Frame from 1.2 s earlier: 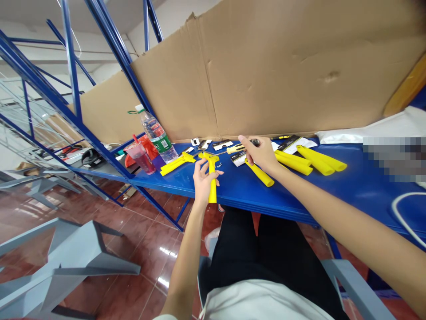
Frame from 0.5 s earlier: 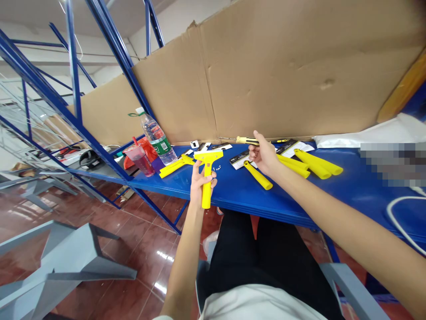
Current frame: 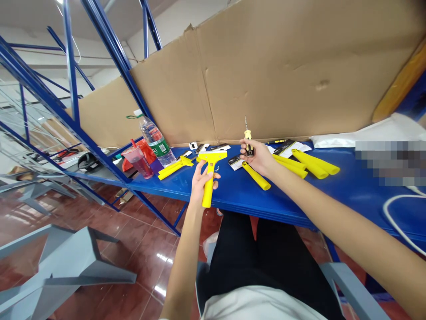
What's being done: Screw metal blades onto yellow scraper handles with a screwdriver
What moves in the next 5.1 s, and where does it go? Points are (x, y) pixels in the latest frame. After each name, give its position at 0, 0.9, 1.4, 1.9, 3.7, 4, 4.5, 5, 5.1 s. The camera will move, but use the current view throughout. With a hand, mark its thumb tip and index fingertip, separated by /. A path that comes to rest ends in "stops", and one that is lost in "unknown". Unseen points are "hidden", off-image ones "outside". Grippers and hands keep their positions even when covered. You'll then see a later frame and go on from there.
yellow and black screwdriver: (248, 138) (234, 146) (239, 142) (246, 138) (260, 138) (268, 132) (284, 123) stops
yellow scraper with blade: (210, 175) (220, 177) (222, 174) (221, 163) (241, 150) (247, 142) (257, 127) stops
black and white cardboard sleeve: (222, 148) (222, 148) (222, 148) hidden (218, 146) (224, 140) (234, 136) (241, 137) (242, 135)
left hand: (214, 172)/(206, 159) (218, 170)/(228, 164) (228, 174)/(222, 167) (227, 173)/(222, 166) (217, 153)/(215, 143) (216, 147)/(218, 148) (223, 147)/(228, 148) (231, 146)/(235, 149) (232, 147)/(237, 149)
right hand: (241, 138)/(244, 141) (226, 157)/(229, 154) (226, 152)/(234, 149) (234, 140)/(241, 146) (239, 137)/(252, 146) (247, 129)/(259, 138) (263, 116)/(272, 128) stops

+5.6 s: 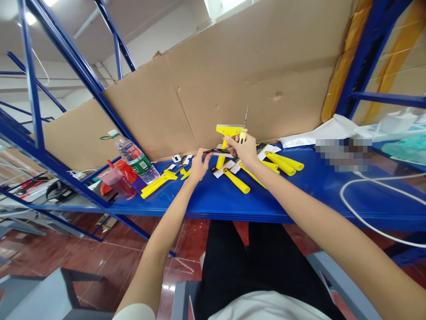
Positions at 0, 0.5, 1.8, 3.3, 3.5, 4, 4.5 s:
yellow and black screwdriver: (243, 136) hidden (231, 144) (227, 147) (227, 148) (224, 151) (229, 148)
yellow scraper with blade: (225, 145) hidden (206, 168) (201, 161) (200, 161) (203, 165) (204, 167)
black and white cardboard sleeve: (218, 153) (221, 154) (213, 151) (207, 148) (204, 148) (208, 151) (210, 151)
left hand: (212, 153)/(211, 153) (218, 156)/(221, 162) (212, 153)/(213, 158) unknown

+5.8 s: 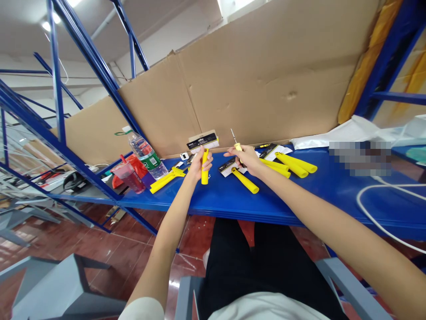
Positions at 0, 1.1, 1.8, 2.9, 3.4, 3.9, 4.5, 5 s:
yellow and black screwdriver: (238, 147) (239, 153) (230, 160) (235, 149) (236, 148) (255, 177) (243, 185) (243, 186)
yellow scraper with blade: (204, 163) (220, 170) (242, 177) (238, 171) stops
black and white cardboard sleeve: (203, 142) (214, 154) (230, 165) hidden hidden (234, 161) stops
yellow scraper handle: (167, 180) (167, 180) (167, 180) (224, 159) (226, 159) (251, 198) (249, 208) (254, 208)
small yellow clamp plate: hidden (195, 172) (195, 172) (195, 172) (195, 167) (205, 172) (218, 184) (224, 185)
left hand: (203, 142)/(206, 156) (216, 154)/(218, 154) (219, 166)/(220, 165) (219, 165)/(219, 163) (197, 167)/(195, 173) (211, 173)/(203, 172) (224, 184)/(226, 183) (226, 188)/(229, 181)
right hand: (228, 151)/(230, 152) (240, 165)/(241, 157) (233, 168)/(233, 161) (217, 154)/(230, 156) (219, 152)/(227, 153) (235, 182)/(246, 186) (229, 187)/(233, 191) (229, 188)/(234, 193)

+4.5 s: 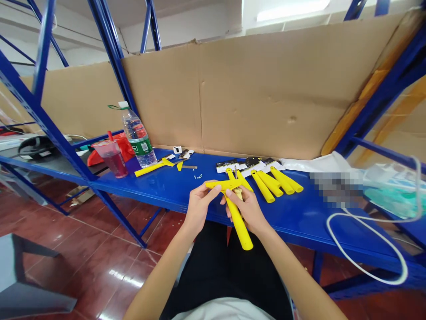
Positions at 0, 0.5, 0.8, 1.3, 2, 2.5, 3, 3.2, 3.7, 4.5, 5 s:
yellow and black screwdriver: (238, 190) (238, 191) (236, 193) (234, 195) (241, 190) (242, 192) (244, 190) (247, 189) (241, 194) (250, 189) (264, 187)
yellow scraper handle: (236, 213) (240, 214) (240, 215) (241, 217) (242, 215) (239, 216) (237, 214) (238, 212) (239, 217) (240, 210) (253, 208)
small yellow clamp plate: (216, 185) (222, 187) (222, 188) (220, 191) (226, 186) (229, 185) (232, 182) (237, 181) (228, 187) (240, 183) (254, 178)
thin metal blade: (189, 167) (189, 167) (189, 167) (189, 167) (191, 166) (192, 157) (213, 154) (221, 171) (212, 178) (233, 175) (247, 171)
left hand: (220, 186)/(221, 186) (221, 190)/(224, 184) (219, 193)/(222, 183) (215, 201)/(221, 191) (192, 169)/(192, 167) (199, 156)/(194, 155) (218, 152)/(214, 153) (233, 168)/(229, 169) (221, 173)/(219, 173) (238, 178)/(236, 174) (257, 169)/(254, 175)
right hand: (225, 190)/(226, 195) (225, 191)/(226, 197) (222, 192)/(224, 199) (219, 196)/(220, 200) (225, 189)/(228, 198) (227, 187)/(227, 196) (230, 184)/(229, 191) (232, 183)/(231, 189) (226, 190)/(226, 201) (236, 185)/(232, 190) (247, 180)/(245, 186)

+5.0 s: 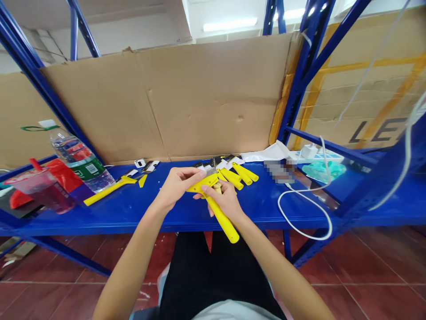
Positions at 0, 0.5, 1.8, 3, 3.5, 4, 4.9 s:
yellow and black screwdriver: (218, 188) (216, 188) (213, 190) (211, 190) (212, 189) (215, 186) (201, 197)
yellow scraper handle: (218, 208) (217, 207) (215, 210) (215, 211) (216, 212) (218, 210) (204, 220)
small yellow clamp plate: (203, 183) (202, 184) (199, 186) (199, 187) (200, 188) (203, 185) (189, 195)
thin metal blade: (204, 175) (202, 177) (197, 179) (197, 184) (197, 182) (204, 178) (186, 192)
left hand: (207, 173)/(208, 178) (207, 175)/(208, 180) (193, 182)/(191, 183) (206, 180)/(201, 181) (205, 181)/(204, 183) (208, 177)/(207, 173) (179, 201)/(180, 193)
right hand: (200, 185)/(202, 190) (200, 186)/(201, 191) (195, 190)/(197, 191) (192, 192)/(197, 195) (193, 190)/(198, 194) (197, 187)/(199, 193) (183, 198)/(192, 207)

